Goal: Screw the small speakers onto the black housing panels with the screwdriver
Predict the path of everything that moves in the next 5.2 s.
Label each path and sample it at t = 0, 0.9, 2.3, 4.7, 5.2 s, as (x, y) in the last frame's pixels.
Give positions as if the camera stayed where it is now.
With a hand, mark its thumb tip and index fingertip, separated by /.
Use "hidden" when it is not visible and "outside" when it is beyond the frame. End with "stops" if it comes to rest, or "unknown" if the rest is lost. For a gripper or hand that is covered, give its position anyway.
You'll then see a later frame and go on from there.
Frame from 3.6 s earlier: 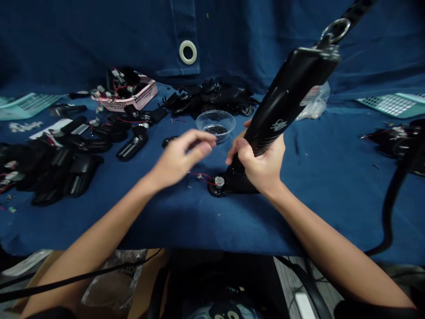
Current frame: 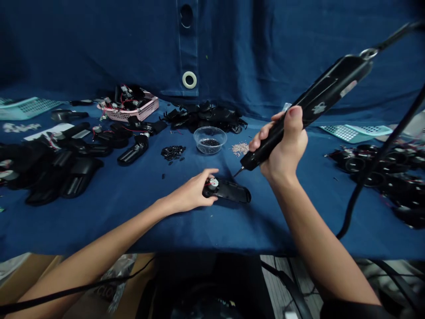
black electric screwdriver: (304, 110) (250, 167) stops
black housing panel with speaker: (228, 191) (222, 167) hidden hidden hidden
left hand: (216, 199)/(221, 174) (204, 157)/(206, 163) (155, 93)/(151, 90) (176, 171)/(179, 169) (177, 171)/(180, 170)
right hand: (287, 112)/(273, 124) (246, 165)/(236, 158) (240, 172)/(236, 164) unknown

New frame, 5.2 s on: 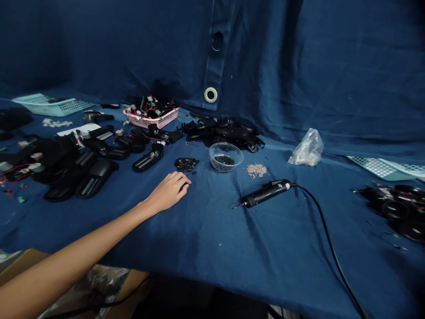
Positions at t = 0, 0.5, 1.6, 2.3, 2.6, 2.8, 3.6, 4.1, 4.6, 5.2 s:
small round speaker with red wires: hidden (333, 213) (245, 226) (238, 220) stops
black housing panel: hidden hidden hidden hidden hidden (243, 130) (207, 175) (201, 212) (219, 215) (222, 214)
left hand: (188, 186)/(191, 184) (207, 200)/(213, 198) (253, 251)/(249, 194) (240, 235)/(243, 209) (240, 147)/(241, 141) (241, 138)/(247, 125) (208, 179)/(191, 169) (205, 223)/(212, 209) (221, 229)/(227, 218) (220, 228)/(229, 218)

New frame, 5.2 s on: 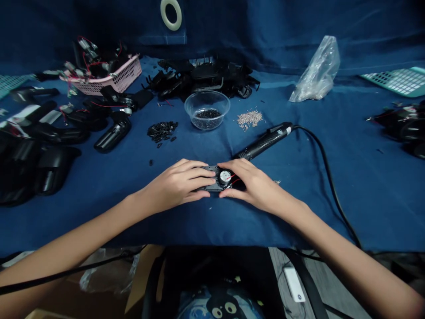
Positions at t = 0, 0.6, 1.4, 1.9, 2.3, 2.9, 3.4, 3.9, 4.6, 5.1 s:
black electric screwdriver: (264, 143) (264, 143) (264, 143) (264, 143) (282, 128) (320, 98) (311, 109) (302, 111) (297, 113) (295, 115)
small round speaker with red wires: (226, 178) (220, 177) (202, 188) stops
black housing panel: (208, 179) (205, 197) (225, 189) (225, 185) (224, 185) stops
left hand: (206, 194)/(215, 181) (228, 184)/(224, 172) (207, 196)/(206, 180) (209, 203)/(212, 174) (218, 207)/(224, 174) (206, 113)/(206, 112) (207, 119)/(208, 123) (214, 109)/(210, 112) (215, 113)/(209, 115) (212, 105)/(211, 110)
right hand: (221, 198)/(217, 166) (246, 151)/(243, 146) (238, 203)/(225, 187) (250, 168)/(245, 159) unknown

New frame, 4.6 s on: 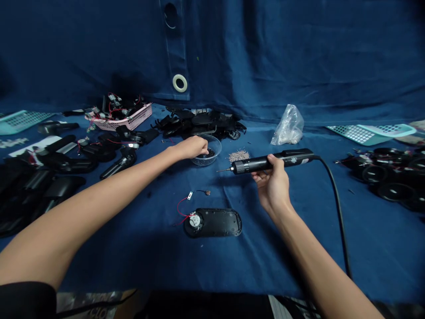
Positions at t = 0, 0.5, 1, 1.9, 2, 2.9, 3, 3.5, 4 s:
black electric screwdriver: (270, 162) (269, 163) (263, 164) (244, 170) (243, 169) (249, 171) (278, 166) (272, 142) (225, 166)
small round speaker with red wires: (195, 222) (195, 222) (195, 222) (195, 222) (195, 222) (195, 222) (195, 222) (202, 214) (203, 215)
black housing panel: (213, 222) (213, 222) (213, 222) (213, 222) (213, 222) (213, 222) (213, 222) (221, 215) (222, 217)
tiny black screw: hidden hidden (212, 168) (209, 172) (209, 171) (211, 172) (222, 177) (213, 205) hidden
left hand: (209, 153)/(204, 154) (207, 146)/(206, 150) (212, 157)/(215, 157) (206, 172)/(207, 170) (206, 172)/(207, 169) (212, 181)/(209, 166) (210, 203)/(210, 185) (210, 232)/(212, 203) (210, 231)/(211, 203)
right hand: (270, 155)/(267, 162) (268, 155)/(265, 162) (263, 156)/(259, 163) (254, 161)/(248, 167) (253, 160)/(247, 168) (260, 161)/(251, 166) (288, 156)/(277, 158) (259, 140)/(263, 135) (221, 166)/(230, 162)

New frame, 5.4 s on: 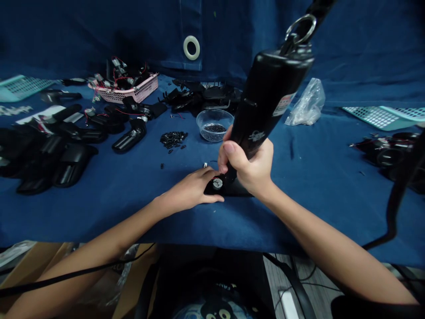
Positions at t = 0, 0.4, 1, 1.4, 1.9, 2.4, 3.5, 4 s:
black electric screwdriver: hidden hidden (263, 113) (260, 113) (257, 111) (276, 148) (271, 163) (271, 163)
small round speaker with red wires: (217, 183) (218, 184) (217, 184) (217, 183) (217, 183) (215, 173) (116, 53) hidden
black housing panel: (234, 188) (234, 187) (234, 187) (234, 187) (235, 186) (233, 184) (125, 61) hidden
left hand: (225, 200)/(225, 174) (225, 199)/(225, 174) (225, 199)/(224, 174) (225, 200)/(224, 173) (225, 200)/(224, 174) (213, 189)/(221, 158) (131, 66)/(115, 44) (139, 60)/(127, 44)

